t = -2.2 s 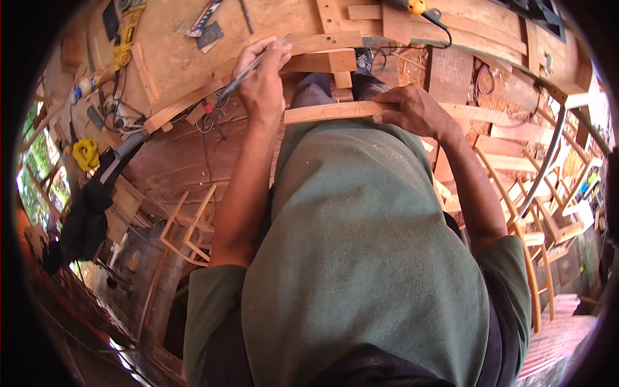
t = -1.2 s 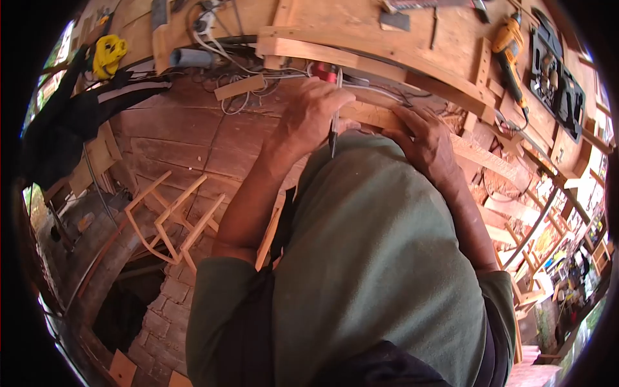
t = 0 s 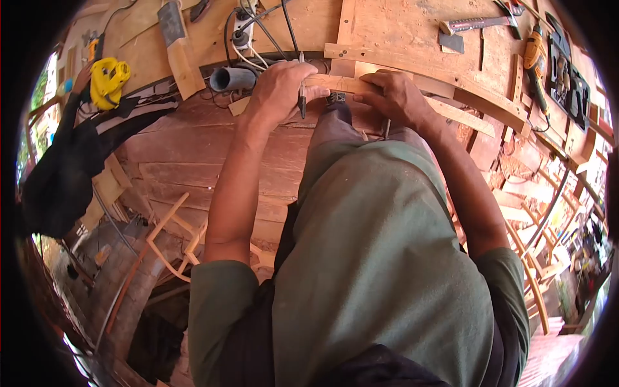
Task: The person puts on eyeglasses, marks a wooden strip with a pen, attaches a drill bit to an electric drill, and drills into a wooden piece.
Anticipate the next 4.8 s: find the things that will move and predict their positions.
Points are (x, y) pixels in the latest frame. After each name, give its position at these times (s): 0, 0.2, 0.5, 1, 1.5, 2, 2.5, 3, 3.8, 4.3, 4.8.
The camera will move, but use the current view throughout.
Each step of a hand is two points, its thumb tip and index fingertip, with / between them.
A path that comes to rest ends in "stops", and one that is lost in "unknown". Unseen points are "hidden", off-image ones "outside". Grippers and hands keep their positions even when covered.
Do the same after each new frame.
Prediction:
black pen: (302, 87) (302, 81) (304, 81) (303, 78) (303, 77) (302, 76) (303, 76) (277, 61) (311, 43) stops
left hand: (326, 92)/(312, 70) (326, 85)/(315, 64) (327, 84)/(316, 65) (330, 81)/(317, 64) (330, 80)/(316, 64) (330, 80)/(316, 64) (331, 80)/(316, 65) (318, 36)/(320, 36) (342, 53)/(338, 59) stops
right hand: (360, 99)/(363, 86) (359, 92)/(365, 82) (359, 88)/(368, 81) stops

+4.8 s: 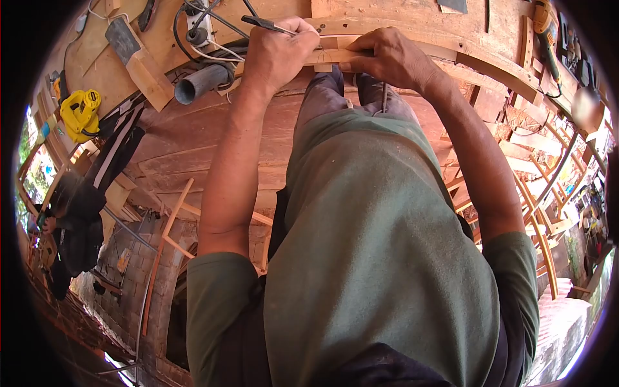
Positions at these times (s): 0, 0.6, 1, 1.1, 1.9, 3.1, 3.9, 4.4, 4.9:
curved wooden strip: (349, 56) (350, 56) (348, 58) (348, 57) (355, 69) (266, 90) (343, 95) (326, 64) (330, 60)
black pen: (276, 29) (275, 28) (266, 29) (248, 39) (288, 114) (293, 185) (310, 165) (334, 117) (334, 105)
left hand: (314, 33)/(311, 41) (315, 33)/(310, 40) (307, 29)/(307, 33) (296, 21)/(299, 19) (313, 99)/(292, 80) (308, 168)/(329, 156) (329, 145)/(289, 134) (338, 99)/(311, 92) (336, 83)/(316, 77)
right hand: (344, 67)/(353, 59) (344, 67)/(353, 56) (345, 67)/(355, 56) (346, 66)/(356, 55) (359, 98)/(370, 75) (280, 171)/(275, 119) (388, 68)/(366, 49) (347, 40)/(319, 30) (355, 37)/(322, 33)

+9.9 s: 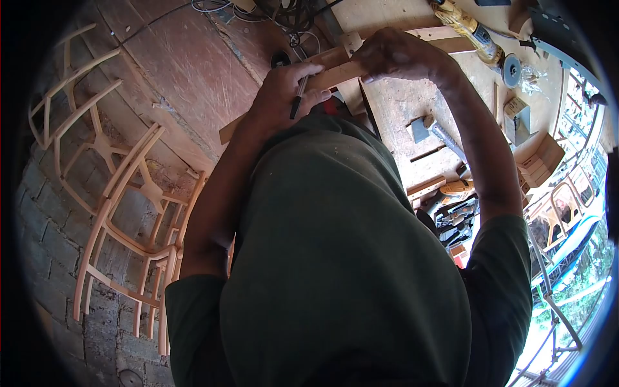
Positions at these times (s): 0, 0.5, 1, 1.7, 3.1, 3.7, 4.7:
curved wooden strip: (342, 73) (352, 77) (368, 78) (363, 81) stops
black pen: (300, 91) (261, 68) (271, 64) (276, 70) (292, 70) stops
left hand: (331, 93)/(323, 71) (269, 35)/(296, 36) (283, 33)/(306, 37) (313, 51)/(320, 46) (331, 65)/(329, 58) stops

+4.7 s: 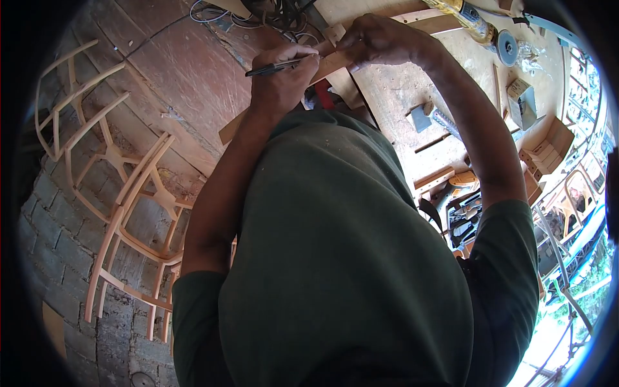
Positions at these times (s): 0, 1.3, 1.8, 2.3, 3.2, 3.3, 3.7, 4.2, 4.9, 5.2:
curved wooden strip: (334, 62) (372, 102) (417, 83) (434, 54) (447, 60) stops
black pen: (280, 65) (275, 67) (184, 117) (209, 123) (291, 23) (292, 21) (297, 18) (298, 14) (299, 17) (329, 38)
left hand: (316, 58)/(313, 52) (313, 55)/(310, 51) (196, 88)/(199, 85) (229, 104)/(230, 102) (316, 47)/(320, 44) (317, 47)/(321, 43) (320, 46)/(323, 42) (320, 44)/(324, 41) (322, 35)/(327, 31) (337, 26)/(326, 34)
right hand: (352, 71)/(342, 47) (408, 117)/(404, 94) (467, 128)/(467, 107) (455, 84)/(466, 72) (331, 193)/(338, 193) (316, 197)/(324, 196) (298, 201)/(301, 196) (308, 196)/(311, 193) (304, 200)/(308, 196) (294, 214)/(295, 211)

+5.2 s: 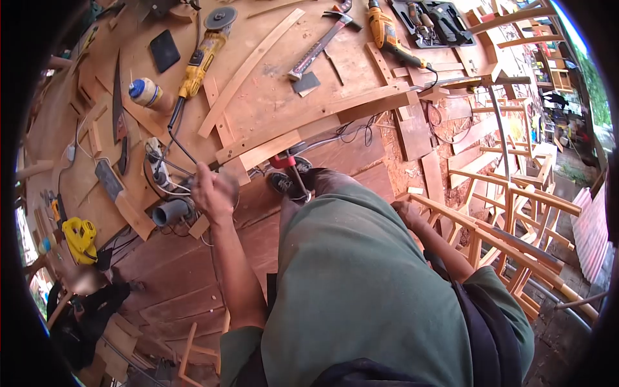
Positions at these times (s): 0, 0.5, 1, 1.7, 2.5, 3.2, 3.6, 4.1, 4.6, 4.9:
black pen: (222, 164) (251, 133) (269, 92) stops
yellow electric drill: (382, 29) (382, 29) (383, 25) (374, 25) (472, 88) (455, 100) (367, 129) (337, 132) (349, 137) (347, 134)
left hand: (205, 165)/(213, 170) (256, 143)/(256, 148) (277, 100)/(272, 103) (338, 209)/(330, 208) (352, 143)/(343, 135) (449, 149)/(441, 127) (380, 188)/(366, 173) (356, 195)/(342, 173) (361, 194)/(352, 177) (365, 189)/(353, 170)
right hand: (388, 212)/(389, 210) (394, 181)/(396, 179) (385, 32)/(398, 24) (367, 28)/(385, 19) (476, 84)/(468, 79) (485, 100)/(475, 89) (408, 69)/(391, 74) (369, 71)/(360, 76) (398, 59)/(384, 71) (384, 59)/(378, 67)

